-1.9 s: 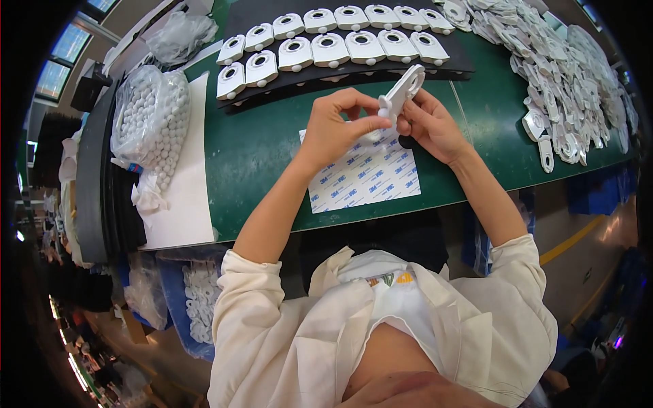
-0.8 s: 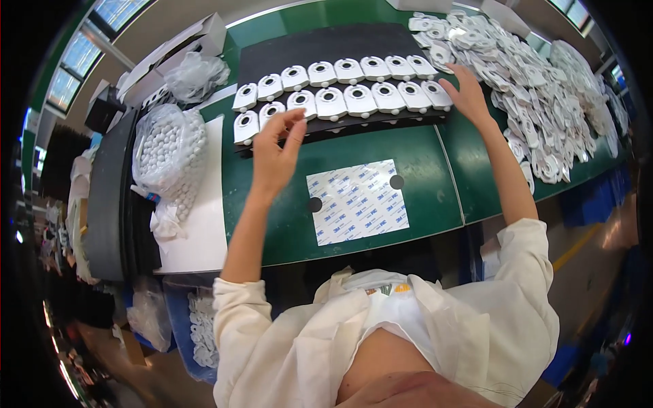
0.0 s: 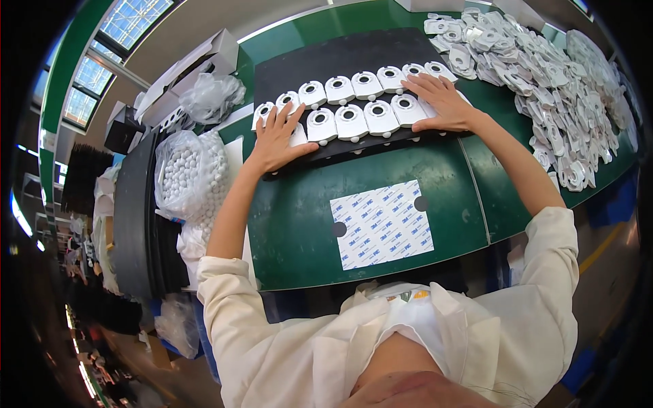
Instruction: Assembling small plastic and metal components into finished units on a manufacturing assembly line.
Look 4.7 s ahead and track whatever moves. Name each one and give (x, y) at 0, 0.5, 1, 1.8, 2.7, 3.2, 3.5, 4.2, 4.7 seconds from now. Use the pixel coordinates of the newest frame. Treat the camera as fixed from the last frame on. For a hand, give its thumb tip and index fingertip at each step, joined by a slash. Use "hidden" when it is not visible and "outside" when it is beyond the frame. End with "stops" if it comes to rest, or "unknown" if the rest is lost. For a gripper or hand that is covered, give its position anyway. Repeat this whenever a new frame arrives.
white plastic plate with hole: (460, 98) (448, 76) (443, 68) (434, 55) stops
white plastic plate with hole: (266, 155) (266, 155) (266, 155) (266, 155) (266, 155) (269, 100) stops
white plastic plate with hole: (297, 135) (296, 113) (292, 83) stops
white plastic plate with hole: (321, 125) (320, 106) (316, 77) hidden (314, 73) stops
white plastic plate with hole: (351, 122) (350, 106) (343, 77) (335, 64) (335, 64) (335, 64) (335, 64) (334, 65) (334, 69)
white plastic plate with hole: (381, 118) (378, 104) (370, 79) (369, 80) (365, 69) (366, 69) (366, 69) (367, 65) (362, 63)
white plastic plate with hole: (408, 111) (397, 84) (385, 57) stops
white plastic plate with hole: (428, 107) (417, 83) (403, 53) hidden (414, 58) stops
white plastic plate with hole: (263, 113) (265, 98) (265, 73) stops
white plastic plate with hole: (288, 102) (288, 87) (287, 62) stops
white plastic plate with hole: (312, 94) (312, 78) (310, 56) stops
white plastic plate with hole: (339, 90) (337, 79) (333, 54) (330, 48) stops
white plastic plate with hole: (366, 85) (364, 74) (357, 54) (351, 44) stops
white plastic plate with hole: (391, 80) (382, 61) (374, 37) stops
white plastic plate with hole: (414, 72) (403, 55) (394, 34) hidden (401, 37) (399, 38) stops
white plastic plate with hole: (440, 71) (428, 52) (416, 31) (417, 35) (417, 35) (417, 34) (408, 34) (413, 35) (413, 35)
left hand: (314, 149)/(301, 106) (314, 126)/(300, 91) (308, 90)/(298, 64) (337, 64)/(332, 51) (332, 88)/(321, 72) (267, 79)/(256, 75) (265, 79)/(257, 75) (368, 78)/(364, 62) (375, 73)/(369, 60)
right hand: (415, 129)/(406, 82) (404, 101)/(396, 63) (391, 66)/(387, 41) (367, 49)/(368, 35) (368, 82)/(368, 71) (406, 42)/(412, 34) (400, 42)/(404, 39) (432, 69)/(434, 59) (430, 58)/(429, 51)

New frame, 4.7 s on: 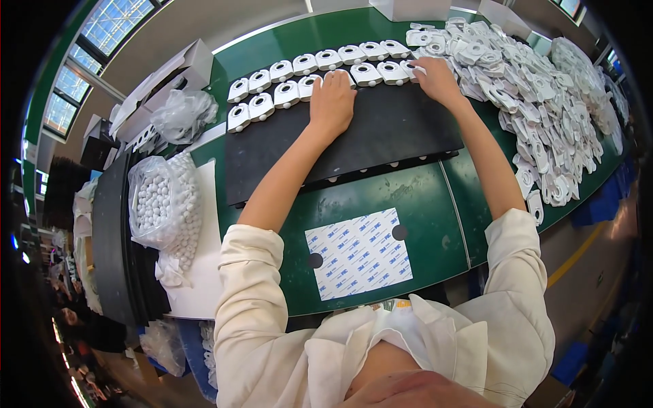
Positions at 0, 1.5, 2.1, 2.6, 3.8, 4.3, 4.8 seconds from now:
left hand: (354, 90)/(349, 76) (351, 89)/(346, 85) (356, 60)/(357, 58) (376, 85)/(371, 72) (393, 84)/(395, 75) (400, 93)/(391, 73) (317, 93)/(306, 69)
right hand: (414, 72)/(412, 65) (380, 89)/(379, 79) (381, 91)/(379, 81) (408, 54)/(409, 47) (417, 79)/(420, 71) (419, 85)/(416, 74) (424, 79)/(422, 68)

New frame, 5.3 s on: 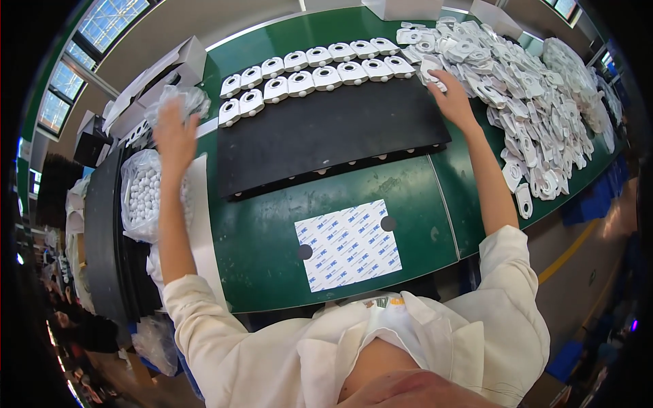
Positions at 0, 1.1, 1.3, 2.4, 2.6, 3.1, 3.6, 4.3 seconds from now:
white glue bottle: hidden hidden hidden (96, 240) (200, 190) (364, 183) (384, 189) (374, 208)
small white bottle cap: hidden hidden hidden (82, 258) (156, 212) (329, 180) (280, 163) (311, 173)
left hand: (193, 120)/(177, 102) (87, 198)/(78, 199) (87, 220)/(76, 221) (88, 249)/(86, 250) (161, 218)/(159, 206) (333, 185)/(340, 182) (261, 159)/(269, 162) (305, 168)/(306, 174)
right hand: (429, 85)/(430, 72) (453, 112)/(453, 106) (452, 112)/(451, 106) (459, 107)/(459, 99) (451, 115)/(449, 104) (367, 180)/(352, 192) (372, 208)/(374, 188) (356, 223)/(362, 208)

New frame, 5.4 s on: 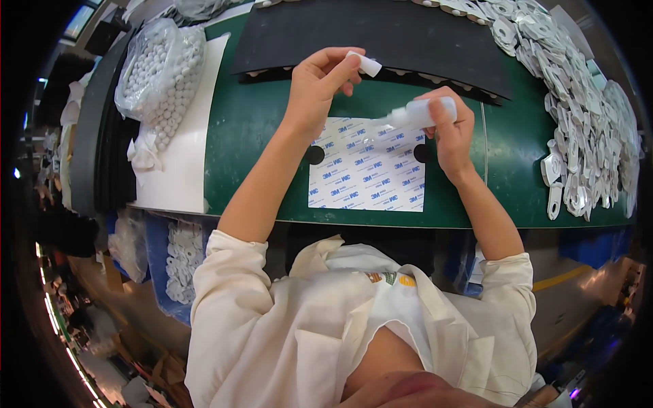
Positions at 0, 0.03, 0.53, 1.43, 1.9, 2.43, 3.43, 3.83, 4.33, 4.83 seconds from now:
white glue bottle: (418, 113) (421, 108) (415, 96) (94, 127) (134, 117) stops
small white bottle cap: (365, 64) (363, 62) (377, 75) (73, 134) hidden hidden hidden hidden (119, 116) (119, 116)
handful of small white balls: hidden hidden hidden hidden hidden hidden (152, 40) (356, 87) (351, 91) (352, 92)
white plastic plate with hole: hidden hidden hidden hidden hidden hidden hidden (560, 74) (383, 130) (379, 138)
left hand: (359, 59)/(365, 57) (356, 58)/(363, 57) (364, 67)/(369, 71) (84, 121)/(82, 126) (116, 113)/(108, 110) (178, 32)/(178, 27) (147, 11)/(166, 1) (363, 49)/(372, 63) (362, 58)/(373, 58) (366, 63)/(376, 53)
right hand: (424, 105)/(418, 107) (433, 99)/(422, 102) (421, 96)/(418, 89) (467, 73)/(448, 75) (464, 75)/(452, 76) (469, 77)/(459, 75) (556, 87)/(559, 82) (559, 87)/(560, 78) (399, 138)/(395, 126) (396, 144)/(394, 136)

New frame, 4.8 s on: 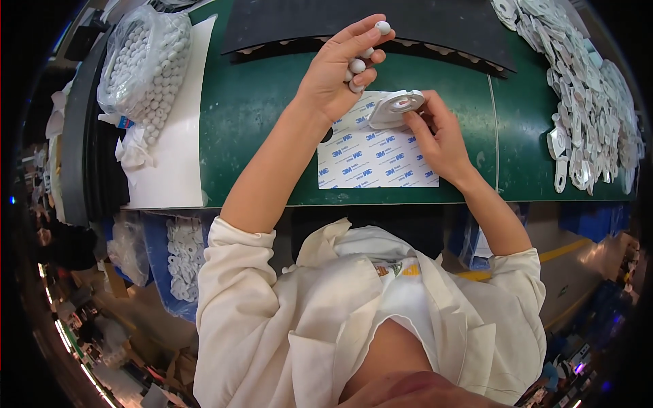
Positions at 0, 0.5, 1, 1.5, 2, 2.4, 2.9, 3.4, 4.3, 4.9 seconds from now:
handful of small white balls: (359, 63) (367, 71) (372, 62) (373, 65) (364, 75) (364, 72) (363, 74) (370, 74) (359, 66) (362, 69)
white plastic plate with hole: (396, 109) (433, 85) (446, 49) (435, 46) outside outside stops
white plastic plate with hole: hidden hidden hidden hidden hidden hidden hidden (533, 104) (394, 106) (386, 118)
left hand: (374, 31)/(382, 22) (391, 47)/(396, 38) (410, 71)/(402, 55) (421, 84)/(396, 77) (366, 29)/(377, 51) (360, 42)/(376, 46) (371, 36)/(388, 47) (385, 45)/(392, 39) (374, 30)/(382, 28) (378, 35)/(386, 29)
right hand: (406, 117)/(404, 109) (433, 93)/(429, 78) (446, 60)/(434, 48) (439, 62)/(425, 45) outside outside (545, 50)/(551, 45) (537, 97)/(537, 96) (406, 116)/(404, 108) (405, 120)/(402, 110)

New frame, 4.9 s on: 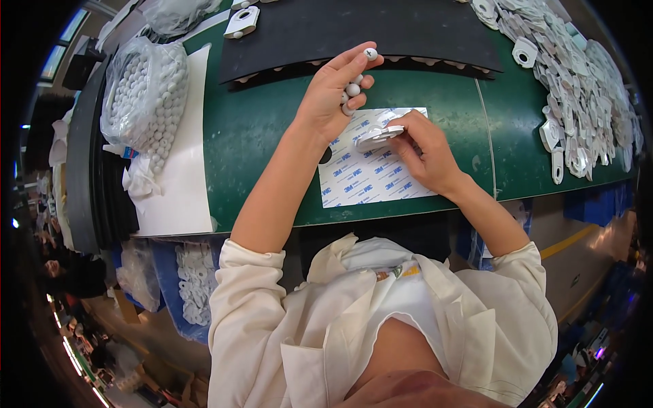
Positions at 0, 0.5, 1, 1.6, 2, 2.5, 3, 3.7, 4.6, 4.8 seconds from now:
handful of small white balls: (353, 90) (367, 94) (370, 95) (334, 87) (354, 91) (337, 88) (341, 90) (350, 90) (358, 93) (352, 89)
white plastic plate with hole: (380, 137) (446, 87) (437, 92) outside (287, 9) (279, 12) stops
white plastic plate with hole: hidden hidden hidden hidden hidden hidden hidden hidden (497, 57) (408, 98)
left hand: (365, 55)/(372, 48) (402, 91)/(399, 84) (407, 103)/(395, 103) (298, 40)/(337, 65) (339, 52)/(364, 61) (340, 59)/(354, 59) (339, 54)/(354, 62) (348, 49)/(361, 64) (373, 60)/(379, 58) (362, 54)/(371, 56)
right hand: (399, 135)/(395, 126) (447, 95)/(437, 81) (440, 99)/(430, 86) outside (290, 3)/outside (568, 79)/(585, 84) (574, 120)/(577, 120) (548, 83)/(555, 77) (508, 67)/(503, 58) (425, 104)/(417, 97)

